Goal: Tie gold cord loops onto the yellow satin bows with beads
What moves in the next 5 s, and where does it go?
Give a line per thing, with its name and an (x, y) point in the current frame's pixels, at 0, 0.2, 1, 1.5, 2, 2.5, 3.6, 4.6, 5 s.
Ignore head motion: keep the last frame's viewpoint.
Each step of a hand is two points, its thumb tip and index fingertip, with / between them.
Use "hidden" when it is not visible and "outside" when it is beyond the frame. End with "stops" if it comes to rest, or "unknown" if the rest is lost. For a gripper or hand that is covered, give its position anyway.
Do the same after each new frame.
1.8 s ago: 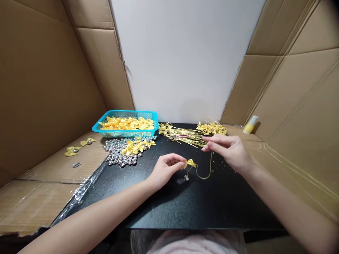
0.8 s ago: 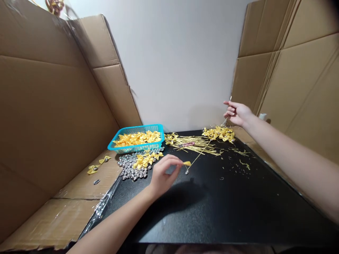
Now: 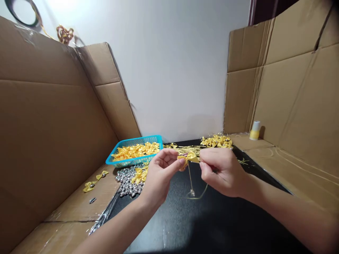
yellow satin bow: (189, 159) (185, 140) (181, 135) (181, 136) (185, 139) (186, 142) stops
silver bead: (192, 193) (206, 175) (193, 170) (207, 176) (194, 201) (172, 198) (188, 179) (195, 192) (180, 188)
needle with gold cord: (201, 195) (227, 182) (212, 192) (208, 202) (203, 218) (186, 205) (202, 185) (204, 205) (192, 199)
left hand: (185, 159)/(178, 155) (183, 136)/(178, 139) (186, 131)/(184, 135) (182, 138)/(178, 149) (181, 137)/(178, 151) (182, 138)/(175, 153) (181, 139)/(174, 154) (183, 140)/(177, 154) (182, 143)/(179, 155)
right hand: (202, 163)/(217, 173) (215, 127)/(232, 142) (190, 137)/(184, 147) (189, 139)/(185, 150) (195, 143)/(198, 159) (195, 146)/(196, 161) (195, 147)/(200, 163) (195, 145)/(196, 160) (195, 146)/(193, 161)

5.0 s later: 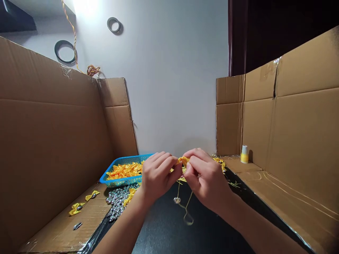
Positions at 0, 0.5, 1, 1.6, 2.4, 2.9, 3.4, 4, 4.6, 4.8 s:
yellow satin bow: (183, 160) (181, 167) (182, 168) (185, 163) (181, 160) (181, 161) (180, 162) (181, 165) (183, 162) (184, 162)
silver bead: (177, 200) (182, 199) (189, 207) (198, 220) (186, 200) (193, 210) (188, 216) (188, 211) (182, 217) (188, 216)
needle with gold cord: (186, 210) (186, 215) (192, 228) (197, 224) (203, 210) (208, 220) (203, 223) (200, 217) (183, 202) (186, 203)
left hand: (180, 162)/(177, 172) (179, 169)/(179, 175) (181, 172)/(181, 176) (181, 166)/(179, 180) (179, 161)/(179, 176) (179, 161)/(179, 176) (180, 161)/(179, 176) (182, 167)/(183, 176) (178, 164)/(182, 164) (177, 163)/(181, 163)
right hand: (190, 164)/(188, 177) (187, 174)/(181, 183) (189, 173)/(182, 182) (191, 168)/(187, 170) (190, 160)/(187, 161) (190, 162)/(188, 162) (191, 165)/(186, 165) (191, 171)/(181, 165) (191, 178)/(193, 164) (187, 180)/(194, 163)

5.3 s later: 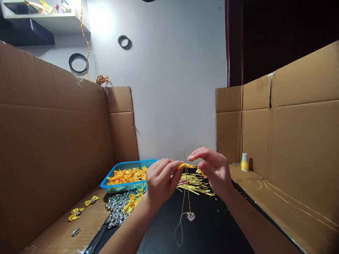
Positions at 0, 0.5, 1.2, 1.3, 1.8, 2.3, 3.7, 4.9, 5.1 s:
yellow satin bow: (186, 166) (187, 166) (190, 161) (191, 162) (195, 172) (194, 174) (215, 196) (189, 162) (188, 159)
silver bead: (191, 216) (192, 210) (189, 215) (192, 208) (206, 233) (190, 204) (211, 192) (190, 164) (190, 161)
needle with gold cord: (184, 205) (191, 190) (189, 187) (191, 184) (201, 196) (196, 171) (238, 177) (194, 169) (191, 168)
left hand: (181, 166)/(184, 167) (186, 168)/(186, 170) (187, 162)/(188, 160) (187, 163)/(187, 164) (195, 173)/(197, 174) (194, 174)/(197, 177) (213, 190)/(211, 191) (189, 161)/(185, 165) (187, 159)/(183, 163)
right hand: (195, 164)/(191, 164) (186, 162)/(186, 163) (188, 156)/(189, 154) (189, 156)/(189, 154) (196, 149)/(195, 149) (200, 148)/(201, 145) (251, 124)/(254, 125) (192, 170)/(201, 164) (191, 165)/(199, 165)

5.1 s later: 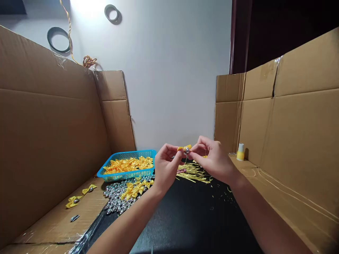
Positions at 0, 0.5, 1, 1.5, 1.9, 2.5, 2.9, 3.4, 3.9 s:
yellow satin bow: (185, 148) (185, 149) (187, 157) (194, 180) (198, 177) (209, 180) (212, 187) (217, 201) (215, 201)
silver bead: (187, 151) (186, 152) (189, 166) (192, 183) (197, 181) (207, 183) (213, 191) (216, 204) hidden
needle with gold cord: (188, 157) (192, 149) (198, 153) (216, 157) (220, 158) (220, 156) (219, 163) (219, 174) (215, 177)
left hand: (184, 149)/(180, 152) (184, 150)/(179, 152) (189, 158)/(189, 158) (195, 179)/(192, 177) (197, 176)/(195, 173) (212, 179)/(211, 177) (215, 193)/(217, 185) (223, 210)/(223, 202) (223, 211)/(223, 204)
right hand: (188, 154)/(197, 154) (194, 148)/(205, 149) (207, 138)/(214, 143) (233, 127)/(240, 133) (229, 124)/(236, 135) (228, 133)/(234, 137) (227, 130)/(233, 138) (224, 130)/(223, 136) (214, 135)/(210, 136)

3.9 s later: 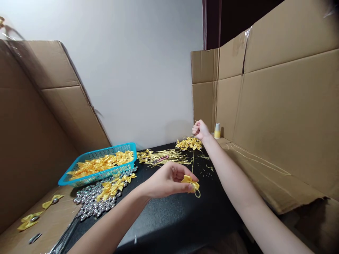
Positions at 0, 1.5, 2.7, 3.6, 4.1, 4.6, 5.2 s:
yellow satin bow: (191, 183) (159, 153) (157, 147) (154, 146) (152, 146) (154, 147) (150, 145)
needle with gold cord: (193, 159) (163, 159) (176, 165) (160, 185) (156, 178) (157, 177) (161, 183)
left hand: (197, 191)/(198, 184) (163, 155)/(159, 150) (162, 150)/(162, 143) (159, 147)/(158, 145) (157, 147)/(156, 145) (158, 151)/(159, 147) (154, 147)/(153, 147)
right hand: (191, 119)/(188, 120) (156, 141)/(173, 144) (162, 132)/(167, 136) (163, 149)/(172, 153) (163, 139)/(167, 144) (167, 130)/(170, 137) (169, 129)/(171, 138)

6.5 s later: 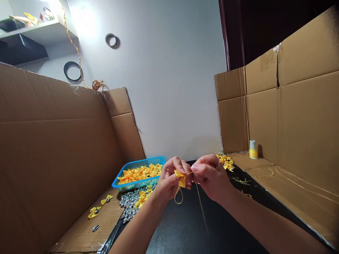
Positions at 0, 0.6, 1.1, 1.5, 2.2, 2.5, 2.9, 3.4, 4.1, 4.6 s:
yellow satin bow: (181, 178) (183, 158) (184, 158) (184, 160) (184, 162) (188, 159) (182, 159) (184, 160) (180, 153) (184, 155)
silver bead: hidden hidden hidden hidden hidden (187, 164) (186, 160) (191, 158) (193, 182) (191, 174)
needle with gold cord: (199, 196) (194, 153) (198, 191) (190, 195) (196, 199) (197, 201) (190, 197) (189, 198) (187, 189) (189, 189)
left hand: (182, 175)/(180, 176) (187, 156)/(183, 153) (186, 156)/(184, 155) (186, 159)/(185, 154) (184, 157)/(185, 157) (186, 158)/(182, 161) (185, 158)/(178, 157) (180, 160)/(181, 159) (177, 155)/(177, 155) (181, 157)/(181, 156)
right hand: (193, 168)/(210, 178) (196, 148)/(197, 145) (191, 162)/(189, 162) (193, 160)/(195, 166) (200, 148)/(202, 152) (197, 149)/(200, 145) (185, 162)/(187, 163) (189, 160)/(192, 163) (192, 190)/(194, 184) (190, 157)/(186, 156)

